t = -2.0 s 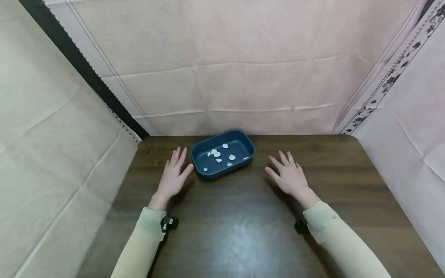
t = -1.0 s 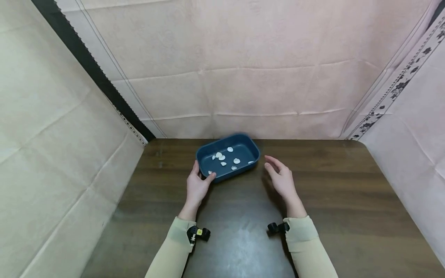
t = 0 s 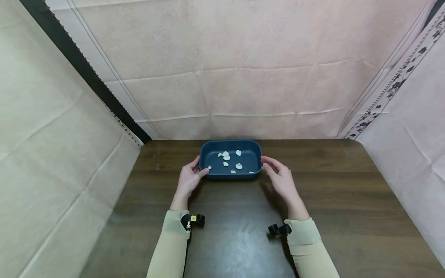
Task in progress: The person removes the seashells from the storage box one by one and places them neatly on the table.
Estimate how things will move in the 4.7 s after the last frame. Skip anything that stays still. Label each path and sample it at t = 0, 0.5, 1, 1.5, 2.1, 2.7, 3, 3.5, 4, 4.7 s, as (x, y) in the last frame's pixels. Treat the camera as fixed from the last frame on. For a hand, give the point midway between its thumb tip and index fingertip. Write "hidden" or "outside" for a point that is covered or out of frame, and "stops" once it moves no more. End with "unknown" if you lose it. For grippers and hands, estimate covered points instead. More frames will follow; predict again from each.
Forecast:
white seashell: (238, 166) (238, 166) (238, 166) (235, 165) (235, 165) (233, 163) (234, 153) (251, 153) (269, 165) (269, 176)
right hand: (262, 160) (244, 154) (235, 161) (233, 165) (232, 165) (230, 162) (231, 153) (249, 153) (267, 166) (267, 177)

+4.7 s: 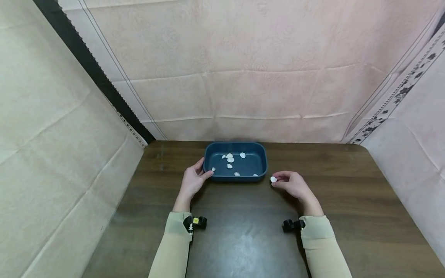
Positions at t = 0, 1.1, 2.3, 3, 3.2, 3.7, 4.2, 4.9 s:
right hand: (272, 180) (270, 183) (271, 183) (272, 176) (268, 170) (242, 155) (239, 152) (238, 155)

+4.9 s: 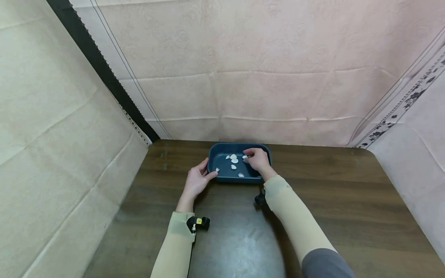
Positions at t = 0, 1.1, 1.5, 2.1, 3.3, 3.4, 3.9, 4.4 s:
white seashell: (245, 157) (244, 159) (243, 159) (243, 158) (249, 152) (251, 152) (263, 159) (280, 166)
right hand: (243, 156) (242, 158) (241, 159) (240, 159) (246, 153) (249, 153) (261, 159) (277, 167)

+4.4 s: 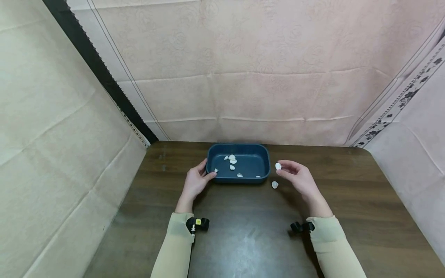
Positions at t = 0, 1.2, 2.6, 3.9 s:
white seashell: (278, 166) (283, 183) stops
right hand: (276, 166) (281, 185) (280, 185) (283, 169)

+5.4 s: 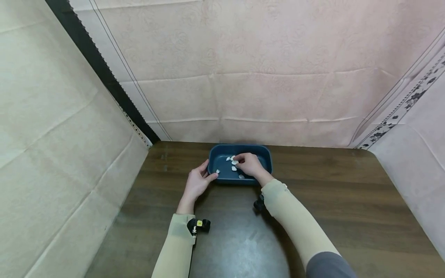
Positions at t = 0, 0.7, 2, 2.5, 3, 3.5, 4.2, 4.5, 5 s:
white seashell: (235, 162) (234, 163) (234, 163) (236, 157) (249, 154) (268, 159) (284, 172) (288, 178) (291, 185)
right hand: (233, 162) (233, 162) (232, 163) (234, 157) (246, 155) (265, 160) (282, 173) (286, 179) (289, 186)

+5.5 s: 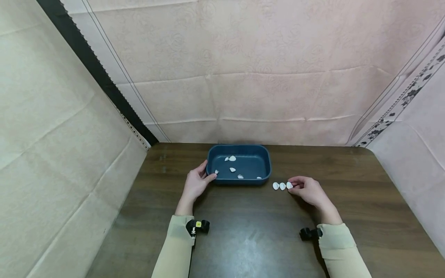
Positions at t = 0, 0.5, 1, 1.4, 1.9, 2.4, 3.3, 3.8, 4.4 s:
right hand: (287, 186) (287, 187) (287, 187) (288, 187) (288, 185) (289, 178) (251, 166) (233, 166) (230, 169)

